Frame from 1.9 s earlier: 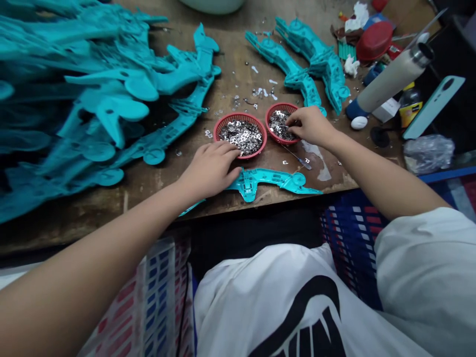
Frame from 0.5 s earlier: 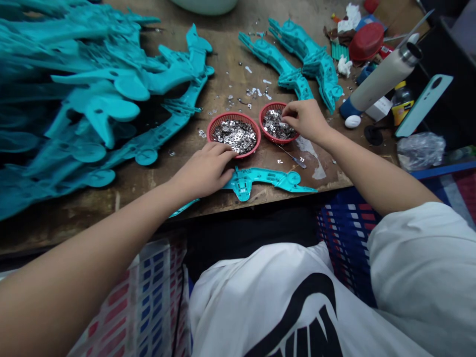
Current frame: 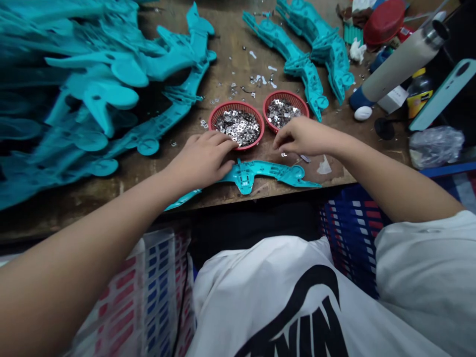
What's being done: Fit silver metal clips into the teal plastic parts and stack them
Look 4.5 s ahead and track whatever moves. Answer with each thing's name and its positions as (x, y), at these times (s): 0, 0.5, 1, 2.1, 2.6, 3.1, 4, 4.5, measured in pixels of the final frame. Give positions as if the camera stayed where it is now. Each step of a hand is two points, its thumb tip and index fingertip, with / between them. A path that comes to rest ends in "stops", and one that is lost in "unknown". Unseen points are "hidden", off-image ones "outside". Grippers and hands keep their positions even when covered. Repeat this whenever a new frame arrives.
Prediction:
silver metal clip: (274, 148) (277, 166) (275, 167) hidden hidden hidden hidden hidden
left hand: (231, 161)/(238, 150) (233, 159)/(238, 151) (231, 161)/(239, 149) (226, 154)/(241, 147) (247, 172)/(263, 153) (251, 184)/(261, 163) (251, 184)/(259, 163) (236, 145)/(244, 143)
right hand: (278, 148)/(270, 149) (278, 173)/(276, 171) (280, 170)/(276, 171) (282, 162)/(277, 166) (274, 168)/(272, 174) (274, 166)/(275, 172) (274, 167)/(273, 171) (275, 163)/(267, 168)

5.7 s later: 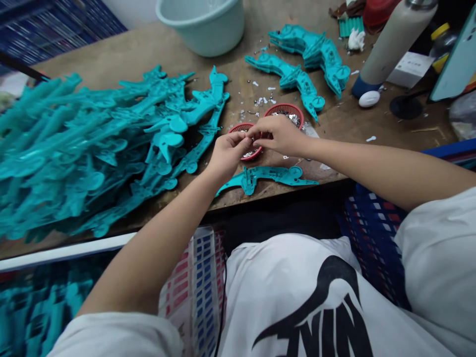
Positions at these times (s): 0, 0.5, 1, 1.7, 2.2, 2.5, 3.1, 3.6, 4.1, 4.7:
silver metal clip: (249, 136) (255, 142) (256, 154) (257, 155) (257, 159) (258, 159) (252, 147) (248, 142) (262, 161) (273, 170)
left hand: (259, 134)/(252, 143) (253, 154)/(259, 151) (256, 169)/(256, 170) (253, 168)/(255, 169) (255, 169)/(256, 175) (253, 166)/(257, 172) (247, 142)/(251, 149) (261, 194)/(269, 175) (249, 207)/(265, 183) (246, 201)/(266, 185)
right hand: (251, 142)/(243, 141) (255, 144)/(250, 146) (258, 153)/(257, 155) (259, 155)/(256, 157) (260, 161)/(260, 165) (262, 160)/(262, 165) (247, 159)/(245, 152) (241, 150)/(247, 144) (260, 160)/(261, 164) (274, 168)/(275, 172)

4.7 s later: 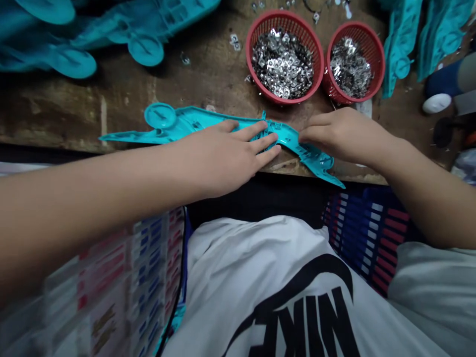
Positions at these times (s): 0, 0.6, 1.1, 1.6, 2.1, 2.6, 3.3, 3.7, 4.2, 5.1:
teal plastic part: (263, 130) (264, 130) (265, 130) (265, 130) (264, 127) (263, 126) (264, 126) (263, 126) (263, 126) (270, 137)
left hand: (249, 167)/(279, 153) (251, 167)/(281, 152) (255, 169)/(284, 150) (251, 167)/(281, 149) (259, 172)/(282, 150) (258, 173)/(280, 151) (258, 171)/(281, 151) (254, 168)/(278, 152) (256, 171)/(276, 152) (256, 163)/(287, 143)

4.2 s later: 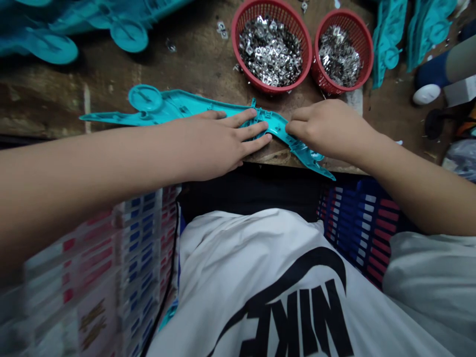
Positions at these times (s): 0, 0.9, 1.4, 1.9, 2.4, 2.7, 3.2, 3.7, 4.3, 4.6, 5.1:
teal plastic part: (254, 118) (262, 129) (245, 122) (244, 126) (243, 124) (241, 124) (241, 121) (240, 121) (240, 128) (242, 135) (234, 140)
small blue screwdriver: hidden (334, 115) (301, 124) (294, 130) (293, 132) (313, 106) (296, 100) (299, 103) (289, 117) (285, 122) (285, 122)
left hand: (248, 164)/(268, 144) (247, 155)/(278, 135) (243, 154)/(266, 121) (254, 146)/(275, 116) (255, 140)/(272, 118) (254, 142)/(277, 118) (251, 142)/(274, 121) (259, 141)/(271, 118) (261, 136)/(262, 131) (262, 140)/(258, 138) (253, 146)/(255, 152)

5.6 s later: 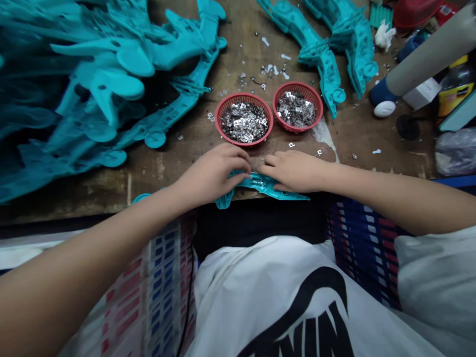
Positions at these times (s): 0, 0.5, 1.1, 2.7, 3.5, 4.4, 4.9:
teal plastic part: (229, 185) (224, 186) (219, 153) (314, 41) stops
teal plastic part: (174, 48) (174, 48) (174, 48) (174, 48) (174, 48) (165, 44) (174, 38)
left hand: (245, 175)/(248, 179) (232, 167)/(230, 166) (193, 163)/(201, 126) (262, 223)/(277, 219) (261, 221)/(275, 214) (263, 212)/(258, 212) (256, 206)/(256, 207)
right hand: (272, 185)/(259, 171) (270, 185)/(267, 171) (276, 176)/(241, 143) (316, 84)/(324, 53) (322, 85)/(331, 53) (192, 58)/(170, 34) outside

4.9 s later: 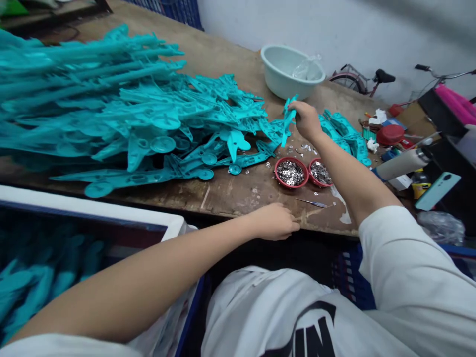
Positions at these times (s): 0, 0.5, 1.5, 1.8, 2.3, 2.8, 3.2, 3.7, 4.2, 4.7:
teal plastic part: (266, 128) (360, 75) (286, 213) (286, 215) (281, 204) (281, 199) (282, 200) (281, 201) (282, 200) (287, 199)
silver metal clip: hidden hidden hidden hidden hidden (322, 168) (309, 190) (307, 202) (306, 202) (302, 181)
left hand: (285, 233)/(286, 233) (295, 201)/(306, 186) (271, 244)/(291, 231) (271, 239)/(291, 230) (270, 233)/(291, 217) (272, 221)/(287, 208) (284, 199)/(290, 186) (281, 193)/(285, 184) (282, 190)/(286, 184) (294, 200)/(301, 188)
right hand: (290, 114)/(281, 112) (411, 33)/(423, 17) (275, 198)/(269, 200) (318, 198)/(311, 200) (316, 173)/(310, 172) (319, 170)/(316, 168) (308, 191)/(308, 190) (304, 203)/(306, 204) (306, 202)/(306, 205) (300, 185)/(295, 179)

